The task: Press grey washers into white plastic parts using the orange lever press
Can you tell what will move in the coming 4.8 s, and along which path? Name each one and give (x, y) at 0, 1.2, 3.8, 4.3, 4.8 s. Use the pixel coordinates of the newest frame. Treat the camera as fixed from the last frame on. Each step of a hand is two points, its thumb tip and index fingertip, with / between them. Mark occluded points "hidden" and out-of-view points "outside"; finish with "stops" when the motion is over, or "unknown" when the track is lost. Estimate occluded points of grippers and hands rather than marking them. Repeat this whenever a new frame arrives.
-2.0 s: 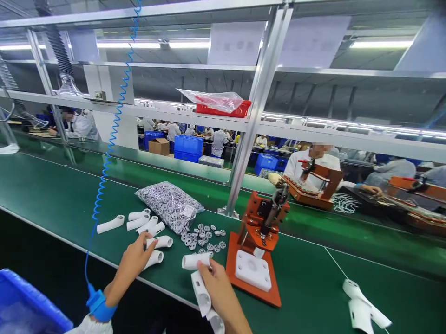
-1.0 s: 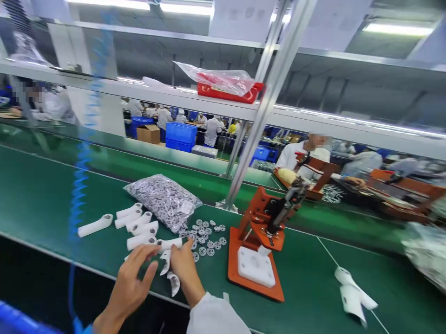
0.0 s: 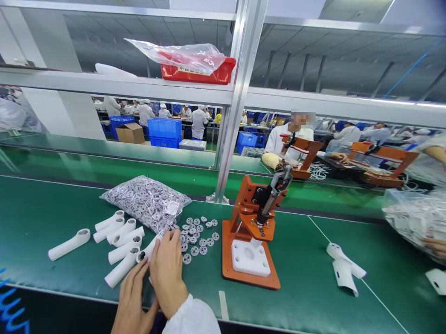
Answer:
bunch of white plastic housings: (148, 250) (171, 246) stops
grey washer: hidden (234, 275) (234, 247) (234, 247) hidden
white plastic housing: hidden (103, 233) hidden hidden (257, 267)
left hand: (155, 286)/(149, 262) (231, 284)/(229, 271) unknown
right hand: (163, 243)/(163, 234) (241, 264)/(238, 267) unknown

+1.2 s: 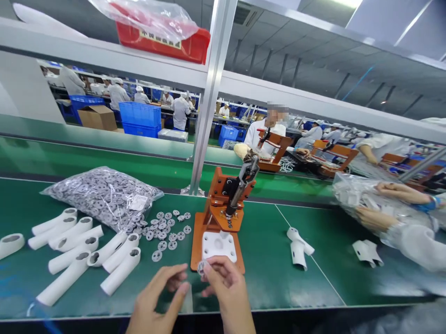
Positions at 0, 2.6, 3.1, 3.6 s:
grey washer: (202, 268) (206, 239) (206, 239) hidden
white plastic housing: (10, 246) hidden hidden (223, 259)

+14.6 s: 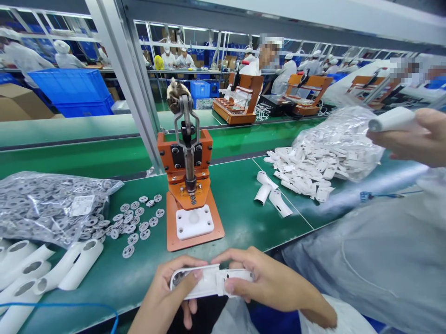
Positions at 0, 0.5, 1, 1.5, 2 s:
white plastic housing: (197, 282) (202, 284) (206, 278) (208, 276) (206, 274)
small white plastic cover: (236, 280) (234, 280) (237, 275) (244, 273) (243, 273)
left hand: (201, 266)/(206, 267) (207, 267)/(209, 271) (210, 264)/(211, 266) (213, 261)/(213, 263) (211, 259)/(211, 260)
right hand: (222, 284)/(211, 269) (220, 282)/(217, 279) (221, 276)/(216, 275) (231, 274)/(225, 274) (228, 272)/(222, 267)

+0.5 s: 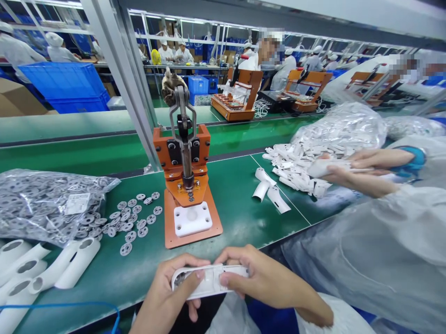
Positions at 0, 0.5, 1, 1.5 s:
white plastic housing: (199, 281) (203, 275) (205, 273) (204, 271)
small white plastic cover: (232, 276) (235, 271) (242, 270) (240, 269)
left hand: (205, 264)/(207, 268) (207, 261)/(209, 263) (210, 258)/(211, 260) (209, 256)/(209, 257)
right hand: (218, 279)/(215, 276) (219, 272)/(214, 271) (229, 271)/(223, 271) (226, 269)/(220, 264)

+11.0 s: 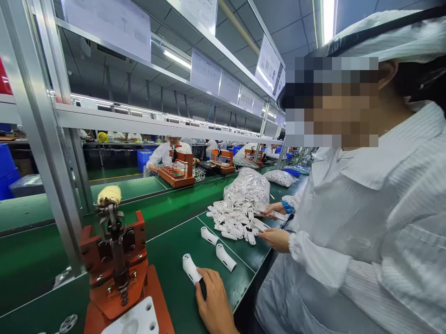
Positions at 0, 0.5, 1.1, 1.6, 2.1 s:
white plastic housing: (192, 270) (194, 265) (198, 288) (191, 293) (179, 286)
right hand: (201, 282)/(194, 270) (202, 278)/(196, 267) (207, 284)/(200, 279) (204, 292)/(201, 283) outside

